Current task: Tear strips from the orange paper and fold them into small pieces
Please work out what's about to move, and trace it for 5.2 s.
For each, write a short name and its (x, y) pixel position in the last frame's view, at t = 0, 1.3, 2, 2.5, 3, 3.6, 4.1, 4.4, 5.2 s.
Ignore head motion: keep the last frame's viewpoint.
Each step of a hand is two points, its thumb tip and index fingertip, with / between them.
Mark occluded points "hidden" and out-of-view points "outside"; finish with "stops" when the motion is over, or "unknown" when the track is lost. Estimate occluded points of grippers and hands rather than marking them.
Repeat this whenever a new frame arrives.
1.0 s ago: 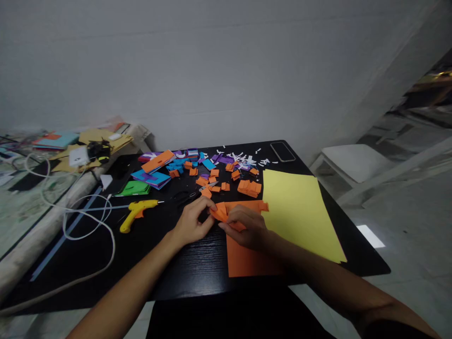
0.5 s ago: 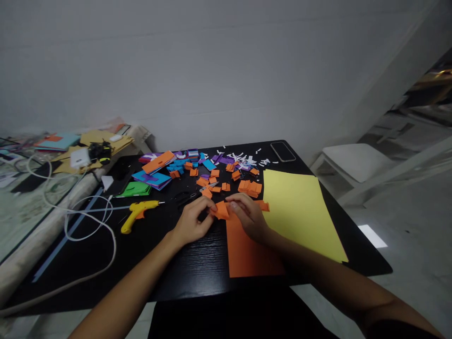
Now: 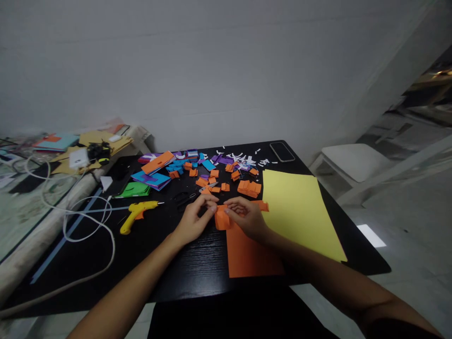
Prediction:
left hand: (216, 207)/(218, 201) (219, 208)/(218, 199) (218, 209)/(220, 206) (221, 216)/(221, 215) stops
right hand: (223, 209)/(225, 205) (226, 212)/(228, 214) (226, 212)/(226, 211) stops

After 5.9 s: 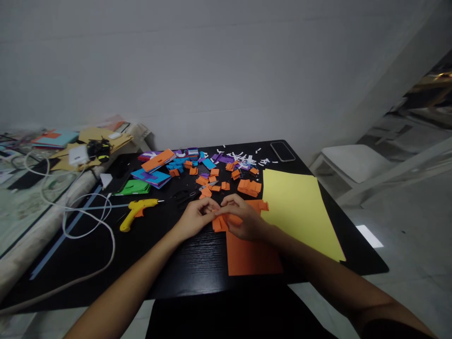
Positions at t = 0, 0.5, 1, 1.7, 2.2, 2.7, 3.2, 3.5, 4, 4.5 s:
right hand: (227, 220)/(215, 215) (225, 217)/(221, 214) (226, 213)/(219, 212) (222, 213)/(223, 209) (224, 213)/(225, 211) stops

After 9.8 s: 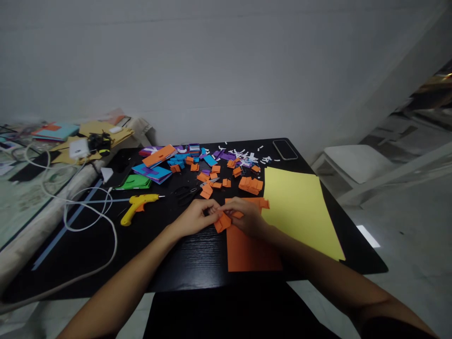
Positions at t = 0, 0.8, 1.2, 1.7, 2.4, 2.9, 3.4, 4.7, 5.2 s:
folded orange paper strip: (222, 221) (221, 215) (221, 212) stops
left hand: (222, 214)/(222, 217) (220, 205)/(217, 212) (221, 203)/(220, 208) (223, 205)/(221, 202) (222, 209)/(222, 205) (226, 210)/(221, 203) (222, 207)/(224, 203) stops
right hand: (224, 214)/(219, 212) (225, 210)/(222, 202) (224, 207)/(222, 203) (225, 205)/(221, 204) (223, 206)/(226, 207) (225, 204)/(226, 198) (226, 203)/(225, 199) (226, 205)/(226, 202) (226, 205)/(225, 203)

